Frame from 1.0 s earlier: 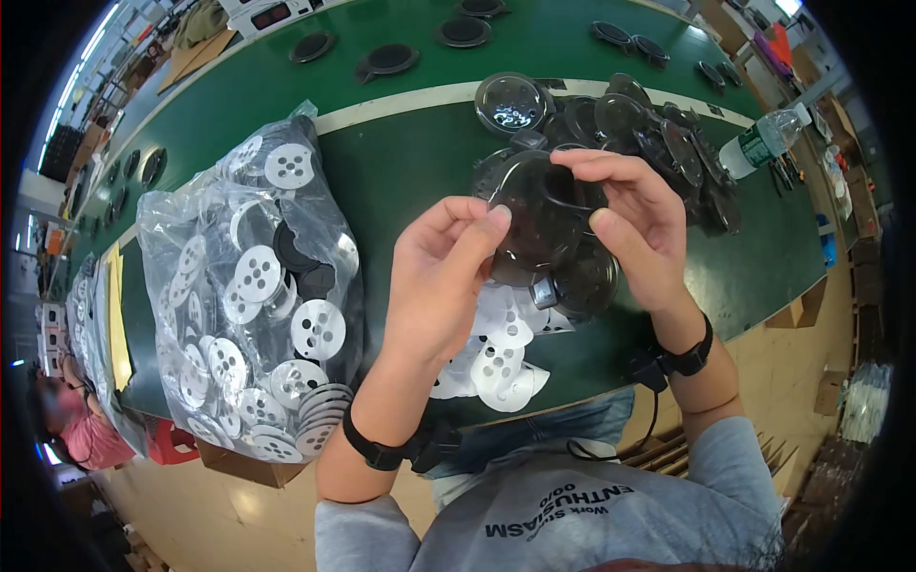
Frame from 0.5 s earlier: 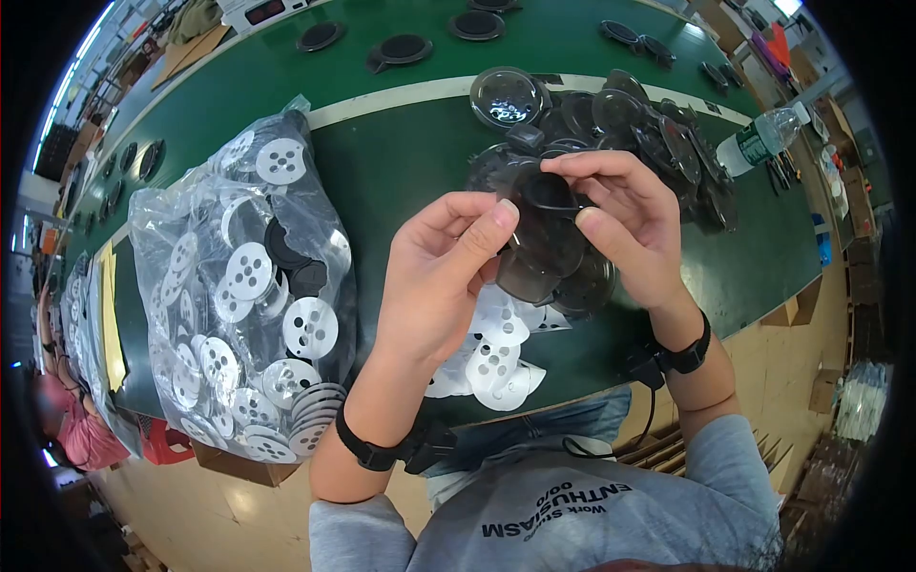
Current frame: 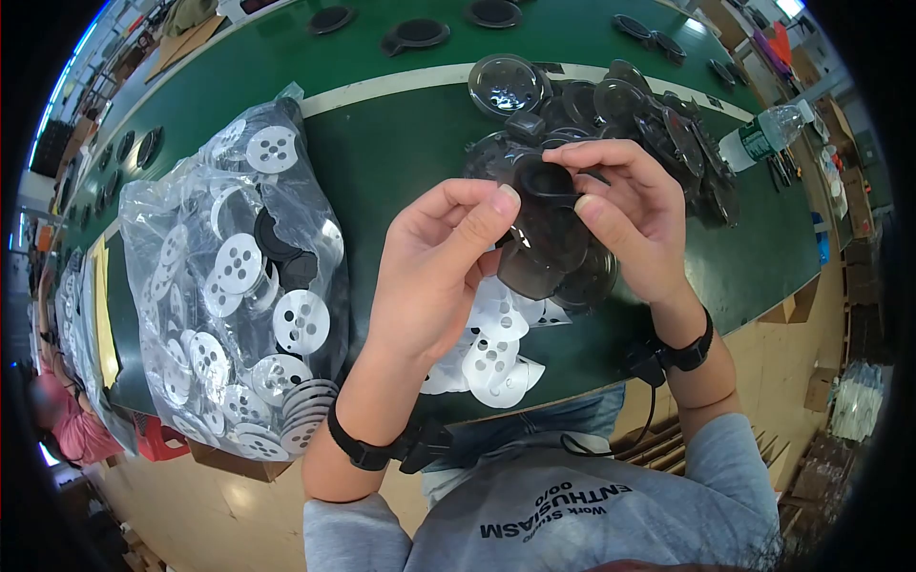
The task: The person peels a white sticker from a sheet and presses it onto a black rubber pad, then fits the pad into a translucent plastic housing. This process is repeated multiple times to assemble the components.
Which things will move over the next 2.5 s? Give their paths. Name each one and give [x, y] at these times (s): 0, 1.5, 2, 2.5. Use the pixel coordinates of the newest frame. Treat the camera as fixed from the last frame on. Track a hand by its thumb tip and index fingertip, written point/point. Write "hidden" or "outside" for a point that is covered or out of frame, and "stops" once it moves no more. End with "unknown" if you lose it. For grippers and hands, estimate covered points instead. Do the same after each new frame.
translucent smoky plastic housing: [541, 232] [540, 235] [533, 217] [536, 206]
black round rubber pad: [547, 182] [546, 187] [546, 202] [544, 209]
left hand: [503, 196]/[504, 194] [497, 197]/[506, 194] [485, 204]/[484, 198] [505, 213]/[475, 210]
right hand: [581, 202]/[571, 152] [570, 213]/[564, 158] [556, 247]/[560, 169] [562, 241]/[573, 168]

